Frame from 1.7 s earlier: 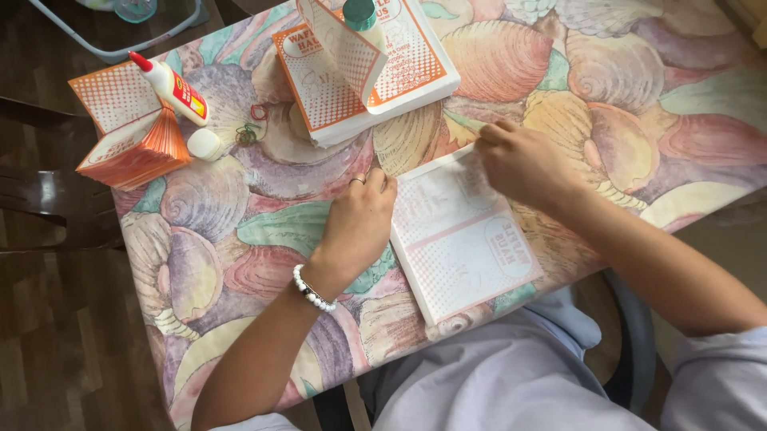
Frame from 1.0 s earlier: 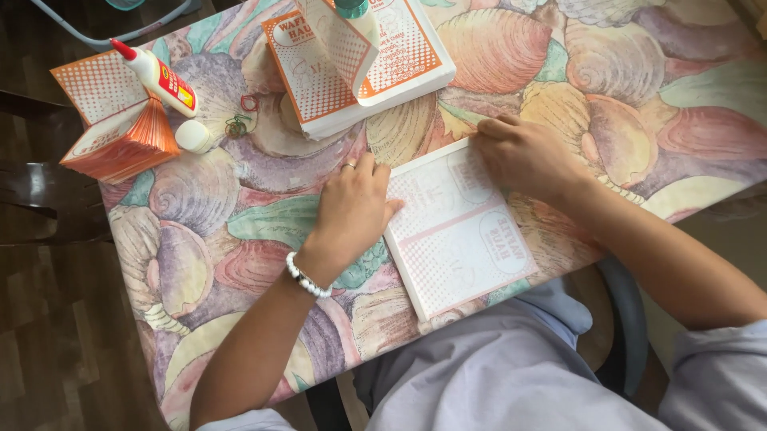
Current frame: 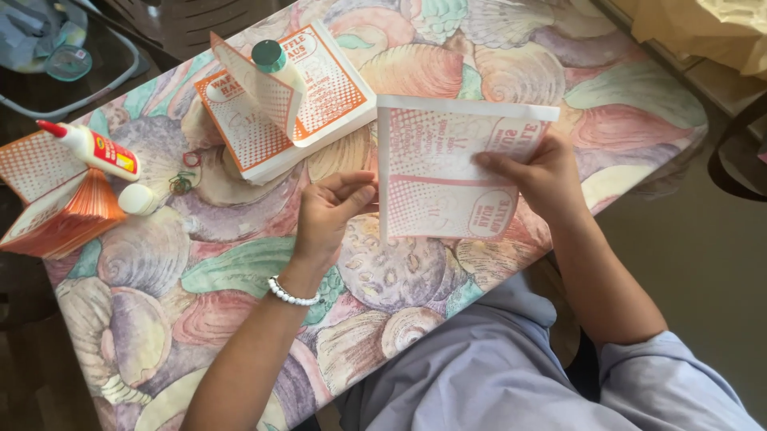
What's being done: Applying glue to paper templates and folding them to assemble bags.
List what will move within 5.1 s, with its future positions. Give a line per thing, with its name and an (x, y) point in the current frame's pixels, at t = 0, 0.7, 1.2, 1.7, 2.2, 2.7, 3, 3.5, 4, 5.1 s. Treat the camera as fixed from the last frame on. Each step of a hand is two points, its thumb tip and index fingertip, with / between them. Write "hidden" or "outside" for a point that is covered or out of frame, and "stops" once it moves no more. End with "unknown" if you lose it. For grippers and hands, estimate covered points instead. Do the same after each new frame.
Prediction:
orange and white paper bag template: (453, 175) (454, 184) (440, 199) (397, 228) (394, 194) (377, 209) (370, 222) (377, 232) (385, 235) (373, 222)
left hand: (372, 190)/(370, 174) (379, 187)/(376, 184) (335, 160)/(357, 182) (379, 200)/(361, 178) (364, 197)/(354, 181) (344, 207)/(336, 177) (334, 212)/(326, 164) (363, 210)/(353, 197) (372, 213)/(364, 194) (349, 203)/(343, 200)
right hand: (468, 161)/(482, 143) (489, 176)/(491, 140) (477, 172)/(471, 181) (416, 238)/(382, 121) (406, 190)/(417, 129) (387, 220)/(395, 216) (395, 251)/(390, 225) (405, 227)/(406, 191) (406, 210)/(408, 188) (422, 256)/(418, 217)

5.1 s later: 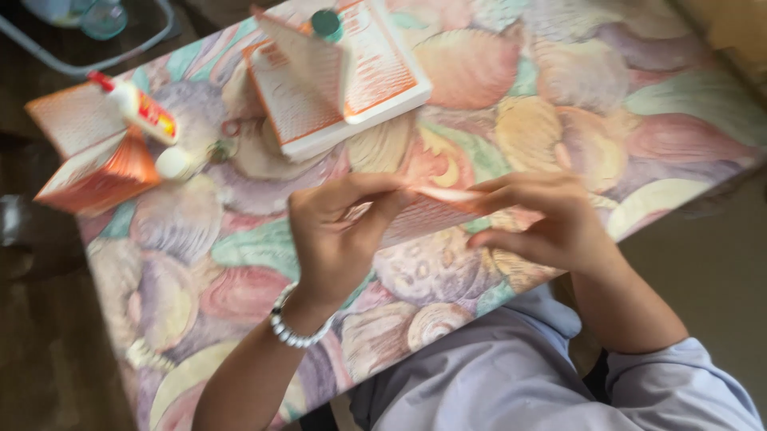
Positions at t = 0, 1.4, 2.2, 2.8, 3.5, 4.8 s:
orange and white paper bag template: (429, 213) (443, 239) (432, 221) (431, 253) (470, 196) (491, 192)
left hand: (411, 191)/(405, 188) (412, 215)/(404, 212) (397, 212)/(391, 209) (380, 206)/(365, 201) (415, 187)/(410, 184) (449, 225)/(453, 185)
right hand: (474, 254)/(473, 213) (496, 222)/(514, 209) (484, 205)/(487, 201) (502, 208)/(490, 199) (423, 222)/(431, 198) (492, 229)/(478, 223)

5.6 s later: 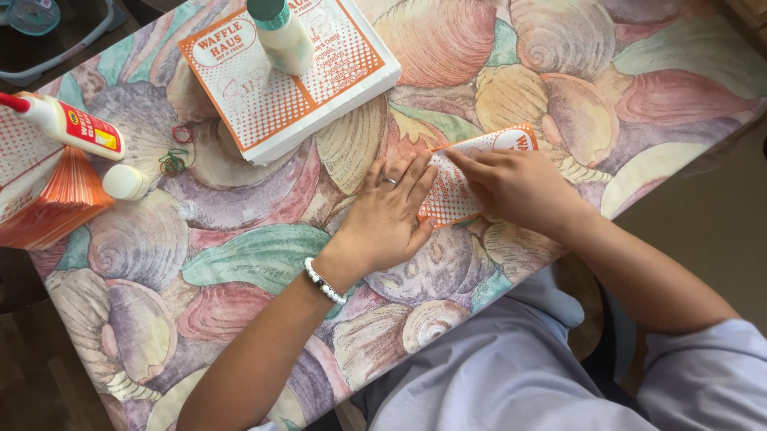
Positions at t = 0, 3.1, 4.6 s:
right hand: (472, 178)/(449, 154) outside (447, 177)/(448, 144)

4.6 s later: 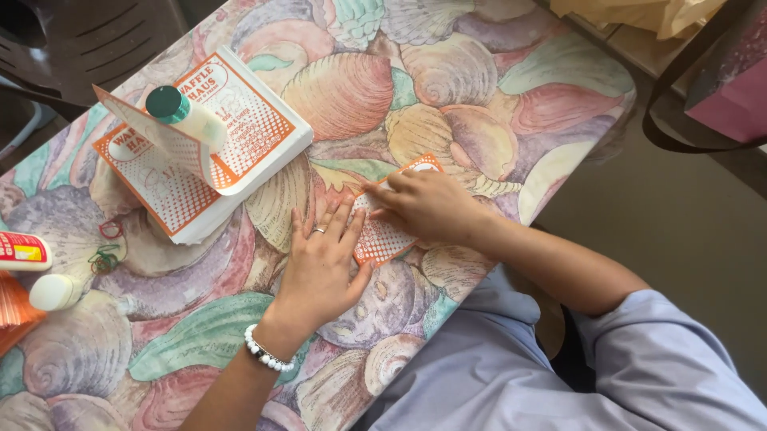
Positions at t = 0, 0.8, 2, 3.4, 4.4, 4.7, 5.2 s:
orange and white paper bag template: (395, 213) (391, 220) (314, 181) (492, 29) stops
orange and white paper bag template: hidden hidden hidden (180, 149) (165, 169) (171, 166) (170, 159)
left hand: (373, 265)/(362, 214) (384, 199)/(374, 202) (255, 203)/(252, 207) (207, 208)/(201, 208) (164, 197)/(147, 187) (160, 193)/(143, 187) (187, 223)/(186, 223)
right hand: (372, 215)/(367, 185) (403, 190)/(419, 188) (483, 130)/(483, 137) (213, 192)/(209, 194) (201, 194)/(190, 185) (198, 196)/(195, 189) (198, 185)/(201, 181)

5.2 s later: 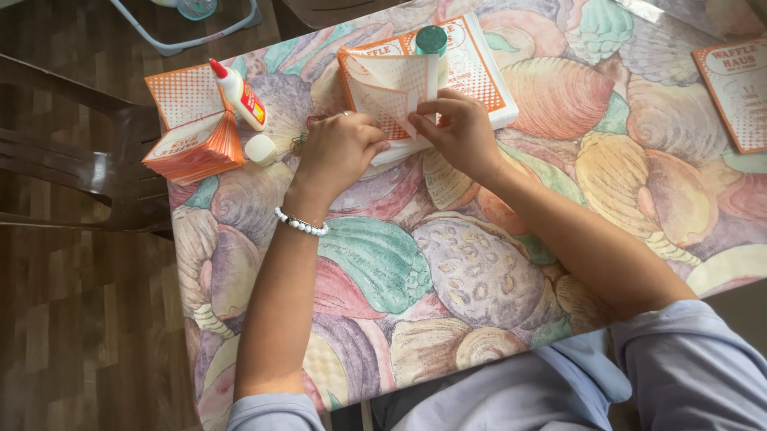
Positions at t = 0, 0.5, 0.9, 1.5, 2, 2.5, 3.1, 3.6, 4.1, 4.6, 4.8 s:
orange and white paper bag template: (405, 89) (401, 94) (402, 100) (403, 94) (404, 93) (409, 82) outside (539, 163) (501, 185) (495, 166) (493, 164)
small bottle with green cap: (431, 54) (431, 54) (431, 54) (431, 54) (431, 54) (459, 41) (409, 102) stops
left hand: (387, 145)/(384, 146) (392, 133)/(390, 125) (387, 133)/(382, 112) (394, 116)/(385, 60) (393, 118)/(386, 77) (386, 104)/(357, 112) outside (477, 138)/(474, 128) (445, 183)/(446, 165) (431, 185)/(428, 156) (424, 180)/(423, 154)
right hand: (411, 119)/(414, 117) (404, 136)/(404, 126) (406, 126)/(404, 120) (407, 119)/(404, 120) (410, 121)/(407, 103) (436, 62)/(468, 9) (551, 78)/(699, 5) (650, 188)/(591, 94) (562, 161)/(592, 90) (532, 189)/(550, 160) (535, 179)/(553, 159)

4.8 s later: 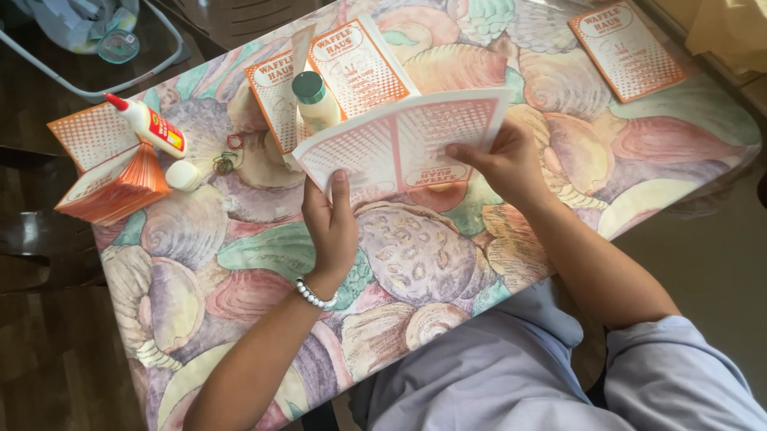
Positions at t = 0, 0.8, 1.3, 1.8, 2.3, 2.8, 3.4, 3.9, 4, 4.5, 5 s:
orange and white paper bag template: (399, 146) (399, 139) (377, 154) (382, 210) (419, 242) (417, 240) (412, 238) stops
left hand: (334, 171)/(331, 148) (333, 167)/(341, 158) (345, 174)/(344, 151) (365, 230)/(372, 239) (339, 206)/(341, 199) (337, 213)/(340, 211) (330, 211)/(332, 218) (336, 207)/(342, 216) (336, 211)/(339, 221) (331, 217)/(333, 229) (333, 212)/(331, 224)
right hand: (442, 154)/(455, 133) (441, 154)/(448, 139) (380, 127)/(376, 73) (393, 151)/(406, 158) (377, 193)/(370, 194) (377, 196)/(376, 193) (384, 189)/(388, 195) (382, 204)/(382, 204) (381, 206)/(385, 205) (387, 203)/(380, 200) (389, 203)/(366, 200)

